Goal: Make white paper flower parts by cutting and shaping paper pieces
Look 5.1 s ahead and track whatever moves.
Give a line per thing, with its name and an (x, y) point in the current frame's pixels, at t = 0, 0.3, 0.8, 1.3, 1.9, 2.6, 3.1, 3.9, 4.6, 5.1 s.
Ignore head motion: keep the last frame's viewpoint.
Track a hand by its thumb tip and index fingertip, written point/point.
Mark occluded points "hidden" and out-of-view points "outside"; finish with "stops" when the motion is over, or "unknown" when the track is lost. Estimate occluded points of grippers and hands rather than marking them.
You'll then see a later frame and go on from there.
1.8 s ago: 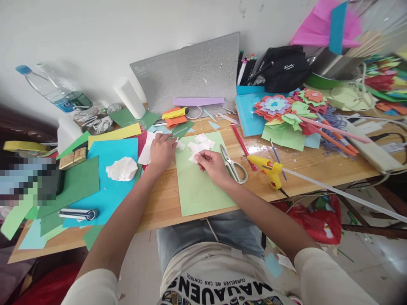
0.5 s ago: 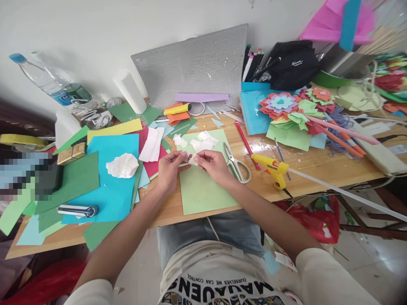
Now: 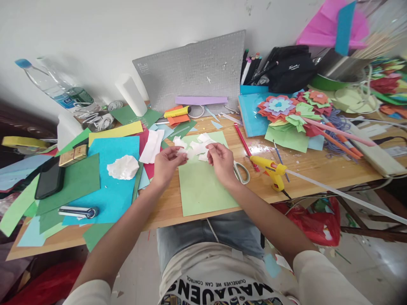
thin white tissue petal: (187, 153) (181, 143) (180, 142) hidden hidden hidden hidden hidden hidden hidden
left hand: (188, 153)/(183, 148) (177, 135)/(179, 129) (208, 161)/(208, 157) (197, 145)/(199, 147) (199, 152)/(198, 155) (202, 153)/(202, 152) (193, 148)/(192, 152) (193, 148)/(193, 152) (198, 151)/(198, 154) (197, 151)/(197, 153)
right hand: (208, 145)/(206, 150) (212, 146)/(210, 145) (223, 142)/(222, 142) (212, 143)/(210, 141) (202, 149)/(202, 152) (201, 149)/(206, 159) (201, 149)/(204, 157) (200, 151)/(201, 157) (200, 152)/(202, 158) (200, 152)/(204, 159)

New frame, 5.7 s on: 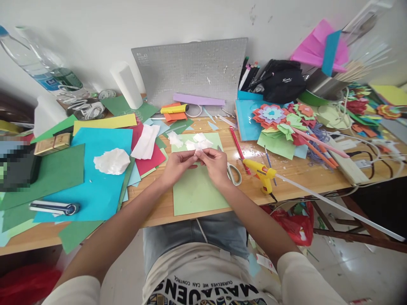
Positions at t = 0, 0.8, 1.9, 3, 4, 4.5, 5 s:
left hand: (200, 156)/(203, 154) (184, 142)/(189, 152) (174, 136)/(177, 136) (193, 149)/(189, 146) (193, 148)/(194, 151) (193, 149)/(191, 150) (191, 148)/(188, 149)
right hand: (196, 150)/(198, 156) (195, 151)/(198, 156) (203, 163)/(200, 158) (194, 150)/(196, 155) (197, 153)/(194, 152) (196, 152)/(195, 147) (197, 150)/(197, 153)

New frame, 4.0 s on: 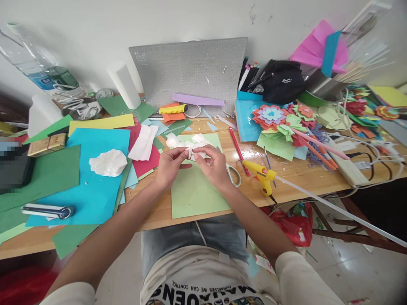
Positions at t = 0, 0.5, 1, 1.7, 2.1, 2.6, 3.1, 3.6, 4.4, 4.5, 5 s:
left hand: (192, 150)/(193, 153) (192, 151)/(189, 152) (190, 150)/(187, 151) (190, 150)/(187, 153) (191, 150)/(187, 154) (190, 150)/(186, 154) (182, 147)/(178, 146) (190, 154)/(189, 146) (193, 152)/(191, 152) (193, 153)/(191, 153) (182, 147)/(178, 146)
right hand: (196, 155)/(192, 153) (195, 154)/(193, 149) (195, 152)/(196, 155) (191, 159)/(192, 154) (190, 160)/(192, 162) (192, 156)/(195, 160) (195, 152)/(196, 155) (196, 152)/(198, 156) (192, 156)/(190, 149) (192, 155)/(192, 151) (196, 155)/(198, 154)

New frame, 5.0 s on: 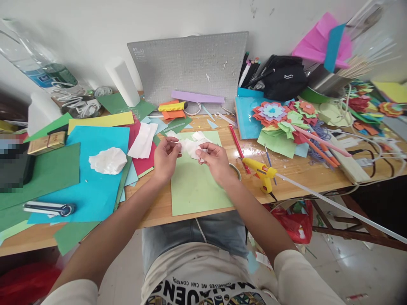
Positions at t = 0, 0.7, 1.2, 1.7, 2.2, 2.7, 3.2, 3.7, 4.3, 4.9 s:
thin white tissue petal: (181, 147) (185, 148) (176, 140) (173, 138) hidden hidden hidden hidden hidden hidden
left hand: (182, 145)/(178, 143) (196, 156)/(191, 146) (169, 137)/(172, 124) (202, 150)/(199, 150) (197, 151)/(192, 151) (197, 150)/(193, 150) (192, 148)/(191, 148) (192, 147)/(185, 149) (187, 145)/(187, 149) (191, 150)/(196, 152)
right hand: (196, 152)/(198, 151) (193, 152)/(195, 152) (200, 149)/(200, 144) (201, 145)/(199, 140) (197, 149)/(196, 146) (195, 149)/(197, 155) (198, 147)/(199, 151) (195, 149)/(199, 156) (197, 148)/(200, 155) (195, 149)/(196, 154)

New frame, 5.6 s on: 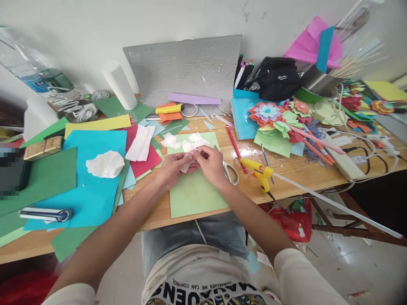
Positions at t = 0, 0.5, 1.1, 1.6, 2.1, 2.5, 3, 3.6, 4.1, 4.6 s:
thin white tissue petal: (184, 166) (172, 141) (181, 144) hidden hidden hidden hidden hidden hidden hidden
left hand: (196, 156)/(196, 157) (171, 139)/(169, 140) (177, 135)/(179, 133) (192, 153)/(191, 142) (192, 148)/(191, 146) (193, 149)/(193, 150) (192, 149)/(192, 148) (191, 148)/(190, 148) (190, 148)/(188, 145) (188, 148)/(184, 143)

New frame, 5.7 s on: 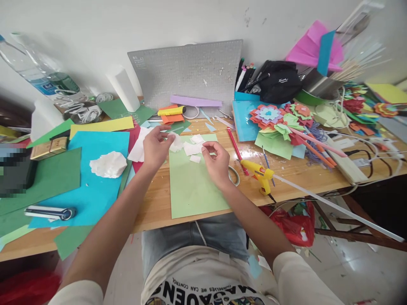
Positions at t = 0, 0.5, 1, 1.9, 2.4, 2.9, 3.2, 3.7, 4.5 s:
small folded white tissue piece: (195, 158) (196, 159) (193, 154) (192, 154) (193, 154) (191, 152) (190, 150) (191, 151) (193, 154)
left hand: (177, 136)/(172, 129) (169, 134)/(171, 124) (195, 152)/(193, 153) (194, 155)/(192, 160) (194, 151)/(192, 154) (190, 149)/(188, 154) (187, 147)/(184, 152) (186, 149)/(186, 152) (193, 151)/(192, 157)
right hand: (203, 148)/(203, 147) (196, 158)/(194, 159) (194, 151)/(195, 152) (192, 154)/(193, 156) (193, 153)/(195, 159) (192, 153)/(194, 156) (195, 151)/(195, 155) (198, 153)/(196, 156) (191, 155)/(194, 159)

